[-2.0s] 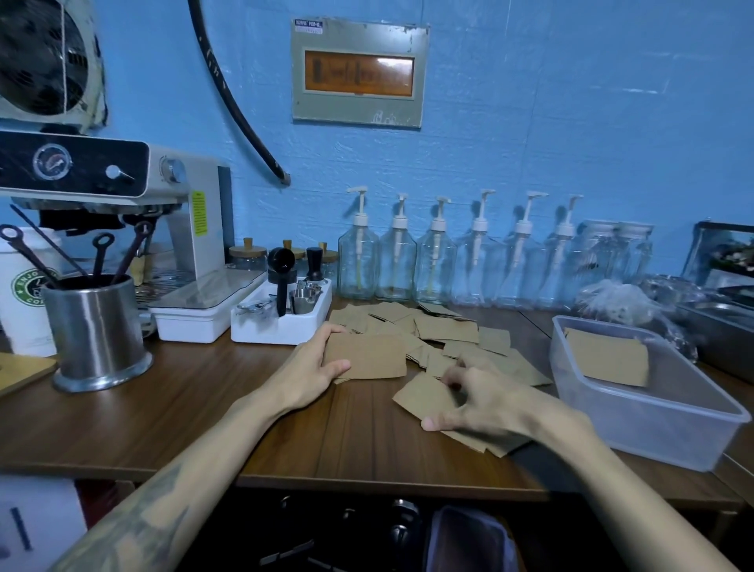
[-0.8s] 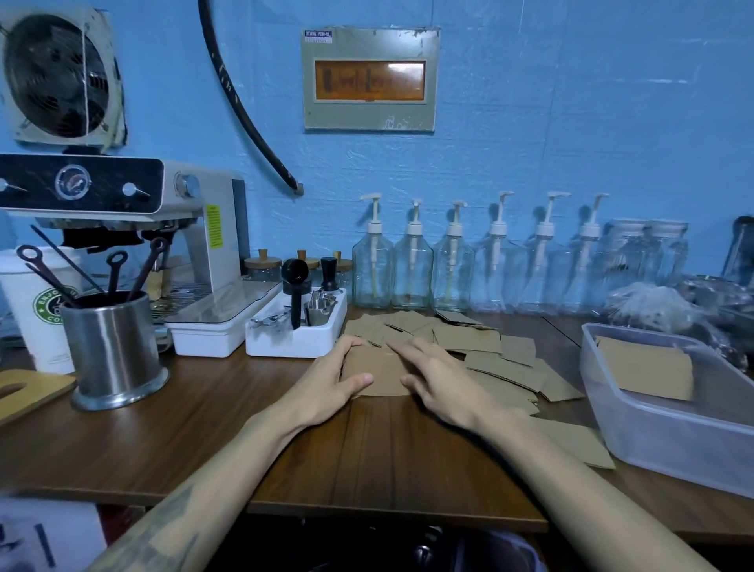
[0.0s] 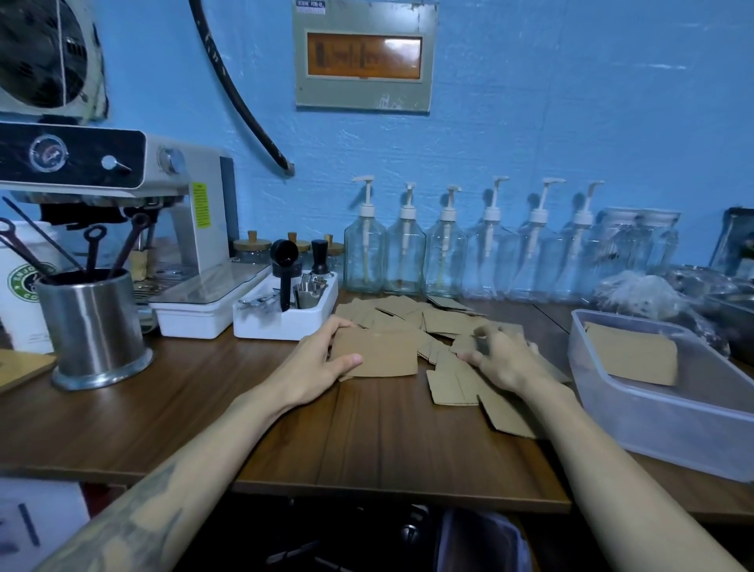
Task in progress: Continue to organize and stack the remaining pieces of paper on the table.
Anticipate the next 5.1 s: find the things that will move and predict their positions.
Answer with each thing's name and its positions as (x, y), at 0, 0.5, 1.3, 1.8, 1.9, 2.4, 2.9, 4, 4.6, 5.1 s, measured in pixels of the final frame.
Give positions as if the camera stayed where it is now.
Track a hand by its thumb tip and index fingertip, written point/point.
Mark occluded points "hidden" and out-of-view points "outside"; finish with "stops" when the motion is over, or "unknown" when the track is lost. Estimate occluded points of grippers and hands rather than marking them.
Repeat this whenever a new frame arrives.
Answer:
stack of brown paper sleeves: (376, 353) (376, 352) (375, 353) (375, 354) (374, 349) (374, 351) (375, 351) (358, 353) (374, 354) (374, 355)
brown paper sleeve: (474, 349) (451, 319) (377, 354) hidden hidden hidden hidden hidden hidden hidden
brown paper sleeve: (454, 387) (454, 387) (454, 387) (454, 387) (454, 387) (454, 387) (454, 387) (408, 346) (375, 353) hidden
left hand: (361, 355)/(358, 331) (361, 354)/(358, 329) (363, 355)/(361, 330) (365, 357)/(367, 328) (362, 354)/(361, 327) (365, 355)/(360, 325) (360, 354)/(359, 326) (369, 375)/(361, 327) (359, 365)/(359, 331) (365, 356)/(363, 330)
right hand: (460, 349)/(477, 333) (457, 300)/(457, 292) (396, 351)/(401, 298) (398, 352)/(391, 315) (416, 344)/(411, 312) (447, 357)/(451, 335) (439, 358)/(440, 341) (401, 336)/(396, 325) (391, 362)/(393, 305) (392, 359)/(386, 318)

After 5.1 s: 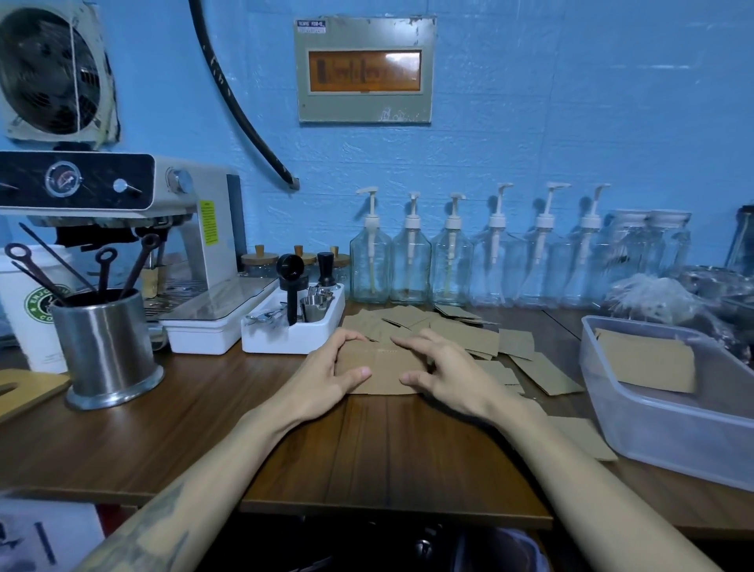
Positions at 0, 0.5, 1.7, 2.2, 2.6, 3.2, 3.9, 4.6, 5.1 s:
brown paper sleeve: (509, 388) (455, 370) (385, 372) hidden hidden hidden hidden hidden hidden
brown paper sleeve: (498, 373) (498, 373) (498, 373) (498, 373) (498, 373) (451, 364) (458, 352) (390, 371) hidden
left hand: (371, 370)/(369, 343) (369, 366)/(364, 341) (379, 375)/(367, 344) (380, 369)/(367, 344) (385, 374)/(381, 349) (367, 361)/(363, 340) (369, 365)/(367, 342) (379, 379)/(370, 347) (381, 370)/(376, 327)
right hand: (399, 371)/(392, 330) (457, 372)/(464, 352) (396, 362)/(388, 345) (403, 368)/(396, 329) (404, 378)/(398, 339) (447, 366)/(452, 333) (482, 348)/(474, 338) (402, 365)/(402, 345) (404, 369)/(412, 307)

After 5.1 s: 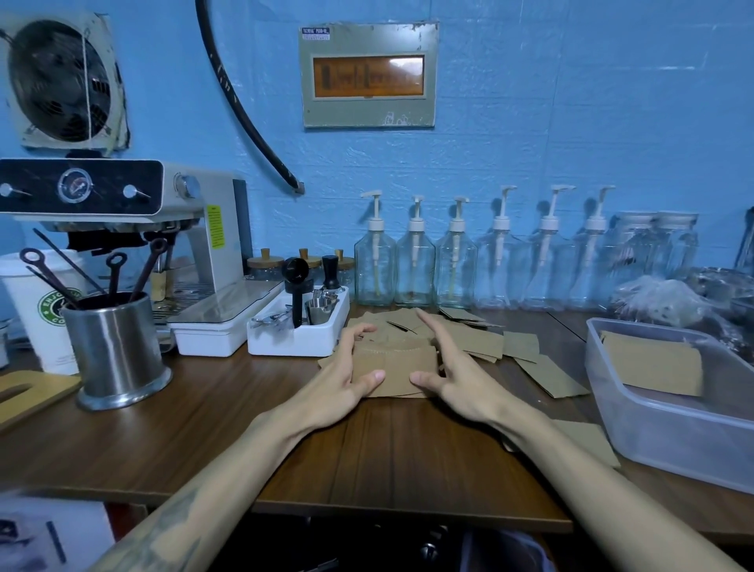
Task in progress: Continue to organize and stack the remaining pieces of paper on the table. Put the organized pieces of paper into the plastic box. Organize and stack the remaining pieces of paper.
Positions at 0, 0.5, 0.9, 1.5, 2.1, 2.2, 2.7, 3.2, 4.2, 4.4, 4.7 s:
stack of brown paper sleeves: (394, 369) (393, 376) (395, 376) (461, 324) (684, 350) (682, 358) (653, 365) (657, 364) stops
left hand: (385, 372)/(380, 329) (392, 380)/(387, 347) (394, 383)/(386, 358) (437, 357)/(424, 323) (608, 343)/(589, 341) (628, 346)/(603, 338) (618, 351)/(602, 334) (621, 348)/(606, 334) (593, 332)/(591, 337) (573, 343)/(570, 350) (555, 422)/(528, 404)
right hand: (409, 371)/(416, 309) (403, 371)/(398, 340) (400, 373)/(397, 347) (471, 319)/(473, 298) (697, 343)/(716, 332) (685, 355)/(703, 340) (650, 368)/(651, 345) (655, 362)/(649, 333) (645, 353)/(649, 337) (632, 330)/(632, 321) (594, 313)/(592, 314)

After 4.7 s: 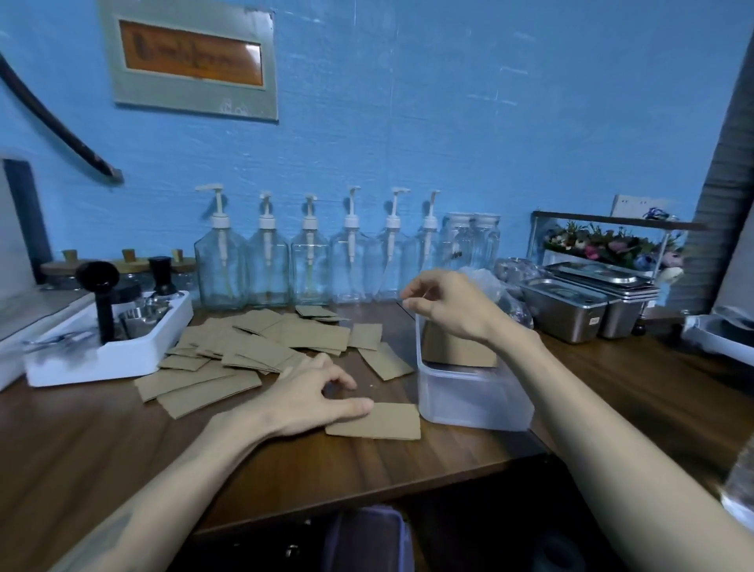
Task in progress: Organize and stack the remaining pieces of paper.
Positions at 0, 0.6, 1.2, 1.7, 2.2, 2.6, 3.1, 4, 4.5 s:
brown paper sleeve: (375, 421) (272, 394) (254, 340) (255, 370) (282, 339) (301, 331) (311, 326) (307, 329) (297, 328)
left hand: (372, 403)/(358, 390) (274, 400)/(256, 376) (254, 359)/(239, 338) (247, 366)/(247, 349) (179, 365)/(175, 361) (253, 351)/(249, 331) (268, 360)/(262, 328) (256, 384)/(255, 351) (254, 374)/(251, 341)
right hand: (406, 301)/(406, 303) (290, 346)/(292, 342) (275, 344)/(287, 313) (275, 370)/(279, 357) (307, 349)/(307, 337) (327, 340)/(331, 326) (333, 335)/(338, 324) (330, 337)/(332, 324) (319, 339)/(322, 325)

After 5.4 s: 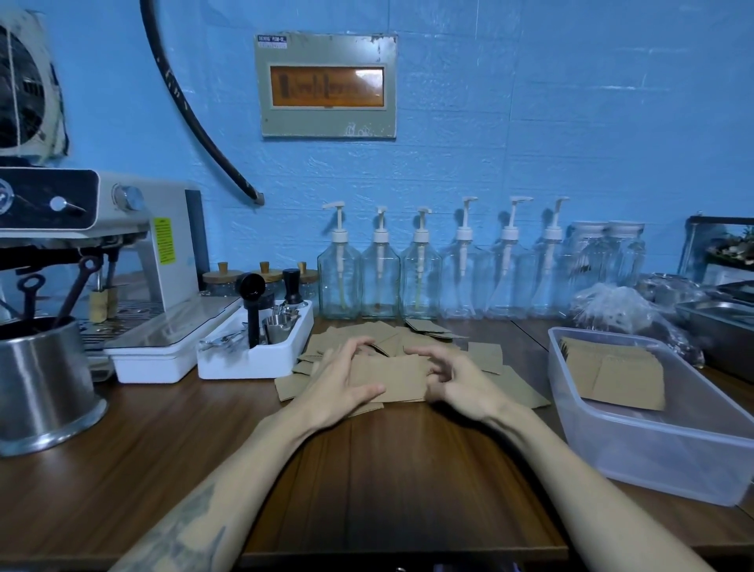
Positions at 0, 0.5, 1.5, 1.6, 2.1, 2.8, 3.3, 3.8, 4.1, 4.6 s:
small stack of brown paper sleeves: hidden (390, 377) (428, 351) (425, 356) (424, 370) (397, 377) (407, 356) (432, 354) (433, 354) (435, 346)
stained brown paper sleeve: hidden hidden (378, 375) (380, 372) (378, 374) (397, 377) (407, 356) (432, 354) (433, 354) (435, 345)
left hand: (384, 384)/(375, 341) (384, 371)/(381, 356) (376, 390)/(360, 354) (367, 378)/(355, 343) (380, 378)/(380, 361) (385, 374)/(387, 356) (360, 352)/(358, 340) (368, 358)/(362, 337) (386, 368)/(381, 345) (380, 395)/(373, 349)
right hand: (435, 394)/(406, 355) (411, 385)/(400, 357) (448, 367)/(442, 339) (446, 370)/(437, 342) (439, 378)/(423, 350) (415, 382)/(402, 347) (439, 369)/(425, 341) (457, 366)/(447, 338) (460, 365)/(451, 337) (459, 358)/(454, 330)

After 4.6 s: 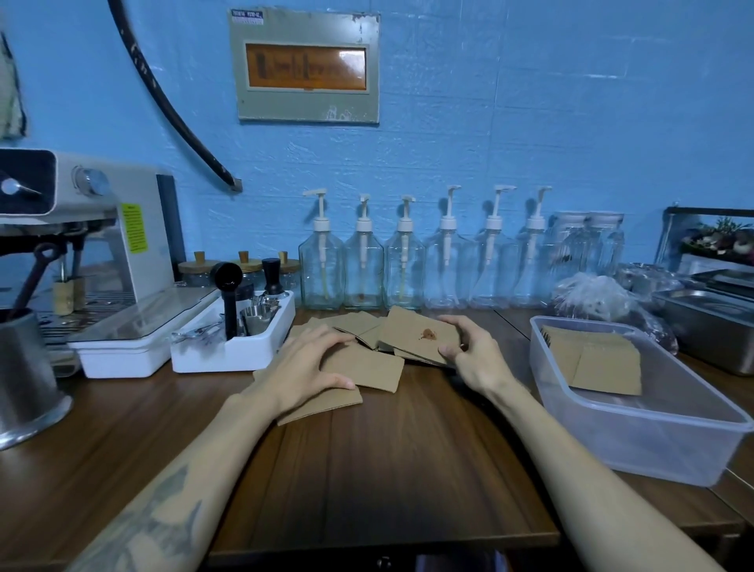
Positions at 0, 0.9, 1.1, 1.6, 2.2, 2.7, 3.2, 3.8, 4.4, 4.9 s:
small stack of brown paper sleeves: (418, 336) (410, 352) (403, 357) (381, 369) (342, 363) (350, 365) (349, 367) (337, 372) (357, 370) (358, 367)
stained brown paper sleeve: (418, 335) (410, 352) hidden hidden hidden hidden hidden hidden hidden hidden
brown paper sleeve: (365, 367) (359, 347) (377, 357) (381, 369) hidden hidden hidden hidden hidden hidden
brown paper sleeve: hidden hidden hidden hidden (410, 350) (414, 353) (421, 338) (394, 348) (357, 370) hidden
left hand: (361, 386)/(355, 339) (364, 345)/(358, 322) (374, 365)/(379, 333) (374, 377)/(372, 341) (328, 375)/(327, 347) (338, 378)/(336, 350) (337, 375)/(345, 343) (347, 395)/(347, 346) (344, 372)/(351, 344) (344, 370)/(351, 344)
right hand: (442, 348)/(437, 319) (427, 363)/(413, 333) (425, 372)/(409, 338) (399, 373)/(388, 342) (428, 358)/(429, 344) (419, 371)/(422, 336) (435, 337)/(428, 321) (415, 345)/(422, 328) (381, 373)/(368, 340) (386, 366)/(378, 338)

